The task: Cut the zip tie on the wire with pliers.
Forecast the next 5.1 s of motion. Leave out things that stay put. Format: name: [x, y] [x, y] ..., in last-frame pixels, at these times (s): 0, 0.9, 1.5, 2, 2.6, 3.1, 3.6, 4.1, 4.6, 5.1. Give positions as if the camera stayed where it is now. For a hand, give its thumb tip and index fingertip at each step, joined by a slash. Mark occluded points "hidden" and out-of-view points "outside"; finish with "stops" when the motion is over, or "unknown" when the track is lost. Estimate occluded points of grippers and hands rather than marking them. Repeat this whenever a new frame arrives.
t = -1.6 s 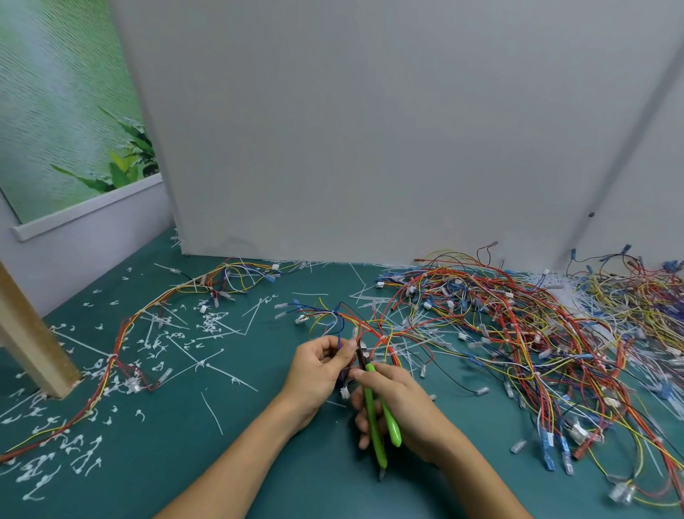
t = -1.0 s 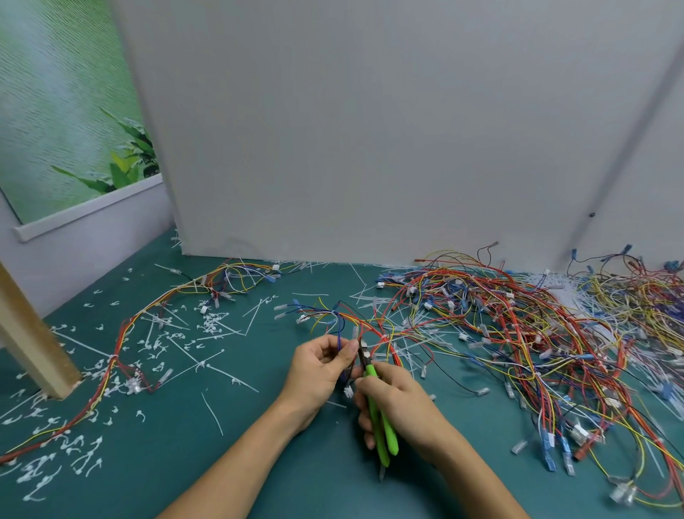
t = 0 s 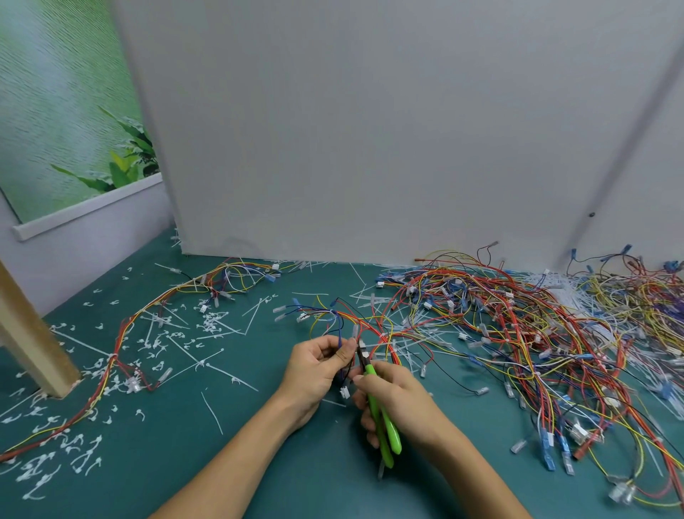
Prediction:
green-handled cutting pliers: [376, 402] [375, 401] [376, 402] [375, 403] [406, 360] [406, 370] [397, 373] [389, 372] [392, 372] [403, 376]
multicolored wire harness with zip ties: [358, 326] [357, 326] [358, 326] [357, 326] [354, 329] [349, 338] stops
left hand: [354, 344]/[356, 354] [355, 344]/[356, 354] [355, 344]/[358, 354] [352, 341]/[354, 351] [342, 331]/[343, 344] [367, 345]/[363, 348] [359, 344]/[361, 346] [366, 358]/[373, 349] [366, 355]/[358, 355] [351, 340]/[352, 344]
right hand: [353, 383]/[350, 384] [352, 379]/[350, 383] [350, 378]/[351, 384] [349, 378]/[351, 389] [389, 352]/[375, 339] [382, 344]/[379, 347] [376, 356]/[358, 346] [370, 356]/[358, 348] [373, 354]/[361, 349] [380, 359]/[363, 349]

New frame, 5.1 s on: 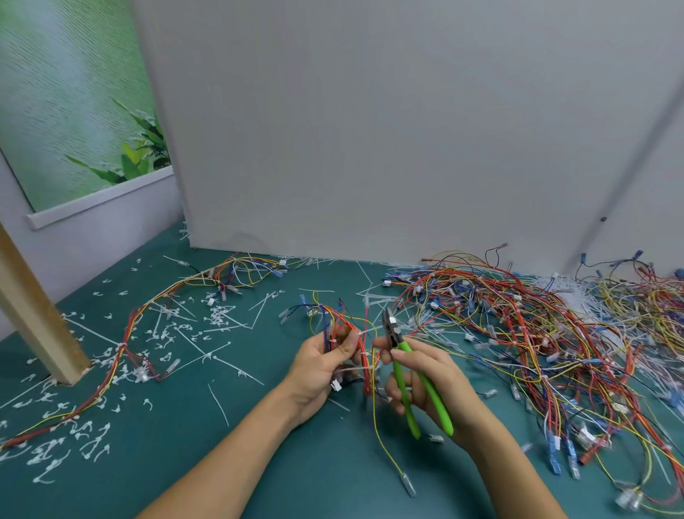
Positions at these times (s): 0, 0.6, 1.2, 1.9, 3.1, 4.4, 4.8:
green-handled cutting pliers: [410, 375] [412, 392] [405, 395] [402, 395] [397, 396] [385, 390] [387, 388]
right hand: [388, 357]/[371, 347] [384, 374]/[364, 383] [376, 377]/[361, 382] [373, 376]/[365, 384] [363, 376]/[373, 387] [368, 392]/[367, 399] [372, 390]/[371, 398]

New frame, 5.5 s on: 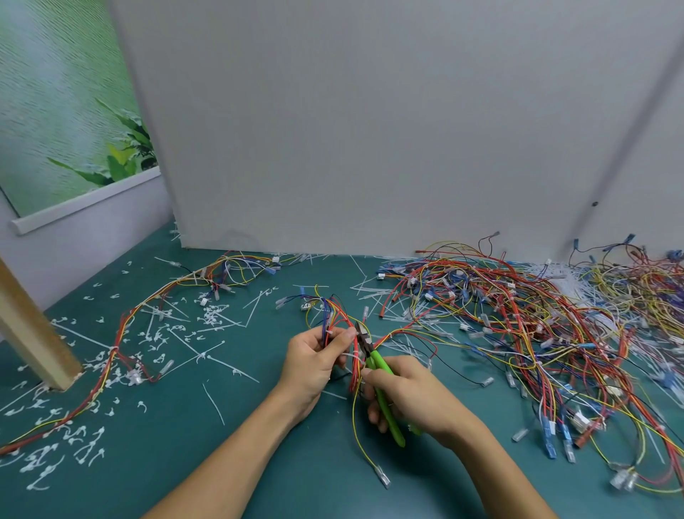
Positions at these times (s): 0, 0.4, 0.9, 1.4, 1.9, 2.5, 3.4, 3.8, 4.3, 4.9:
right hand: [363, 374]/[371, 394] [367, 369]/[375, 391] [363, 370]/[372, 394] [365, 367]/[374, 394] [363, 372]/[370, 391] [364, 372]/[375, 390] [365, 374]/[371, 391] [373, 377]/[377, 393] [365, 370]/[375, 391] [361, 359]/[376, 391]

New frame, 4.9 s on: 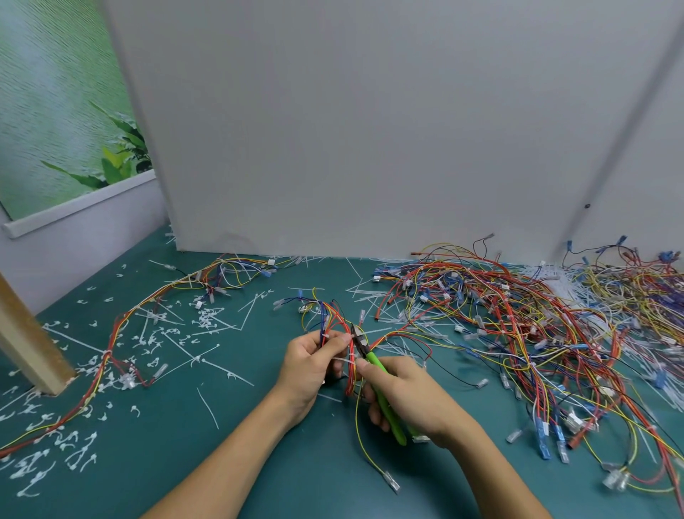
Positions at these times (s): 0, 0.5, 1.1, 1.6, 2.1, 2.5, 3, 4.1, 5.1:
right hand: [356, 361]/[370, 393] [359, 368]/[372, 391] [356, 372]/[367, 390] [358, 371]/[370, 388] [352, 376]/[360, 388] [359, 374]/[365, 390] [362, 378]/[367, 393] [354, 379]/[364, 388] [355, 379]/[362, 388]

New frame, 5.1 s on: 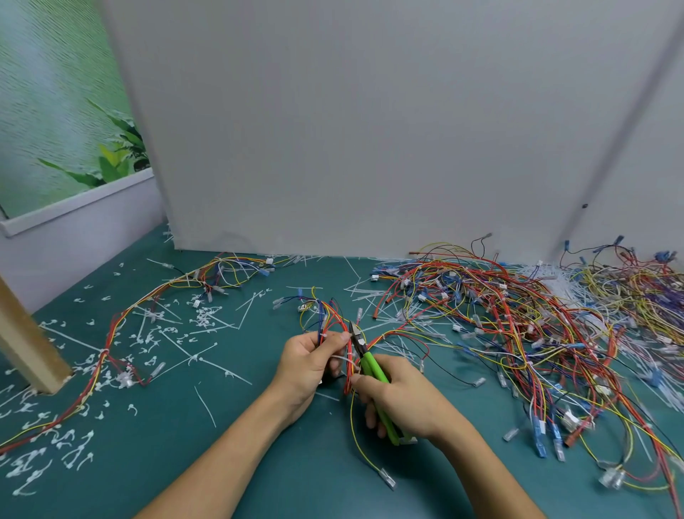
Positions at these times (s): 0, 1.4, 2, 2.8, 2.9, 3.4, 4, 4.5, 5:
green-handled cutting pliers: [376, 382] [379, 383] [377, 380] [404, 346] [401, 348] [395, 348] [397, 350] [397, 349] [430, 345]
left hand: [348, 335]/[347, 349] [352, 341]/[346, 360] [348, 334]/[342, 351] [344, 328]/[337, 333] [352, 336]/[342, 334] [364, 356]/[360, 348] [362, 361]/[353, 351] [357, 356]/[338, 345] [347, 337]/[329, 335]
right hand: [352, 378]/[359, 387] [356, 372]/[359, 390] [357, 366]/[368, 387] [374, 331]/[381, 330] [369, 338]/[377, 333] [365, 348]/[372, 334] [365, 355]/[376, 339] [363, 353]/[381, 336] [404, 334]/[412, 329]

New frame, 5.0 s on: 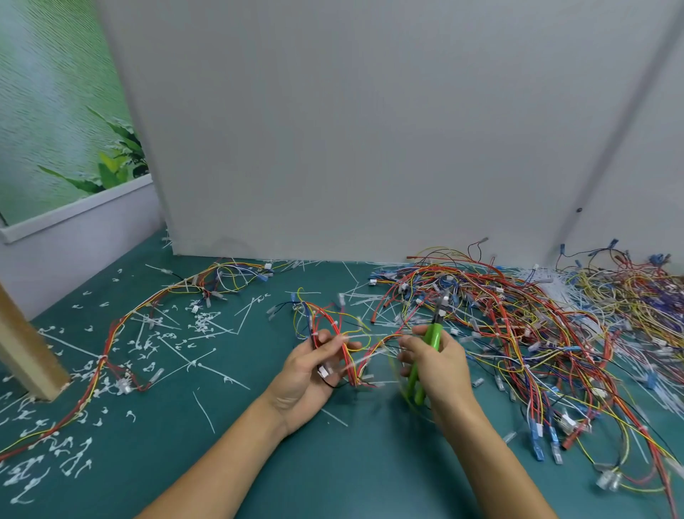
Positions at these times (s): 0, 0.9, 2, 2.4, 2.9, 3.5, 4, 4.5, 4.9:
green-handled cutting pliers: [427, 349] [381, 395] [397, 366] [417, 341] [378, 390] [378, 395] [378, 393] [378, 391] [372, 393]
left hand: [345, 342]/[328, 340] [341, 337]/[334, 337] [337, 333]/[331, 334] [333, 331]/[330, 331] [331, 331]/[327, 331] [337, 335]/[335, 330] [344, 339]/[347, 331] stops
right hand: [402, 338]/[410, 333] [359, 375]/[328, 387] [384, 341]/[352, 346] [402, 331]/[381, 317] [357, 373]/[344, 386] [351, 380]/[342, 396] [352, 379]/[346, 393] [350, 379]/[357, 397] [343, 382]/[354, 398]

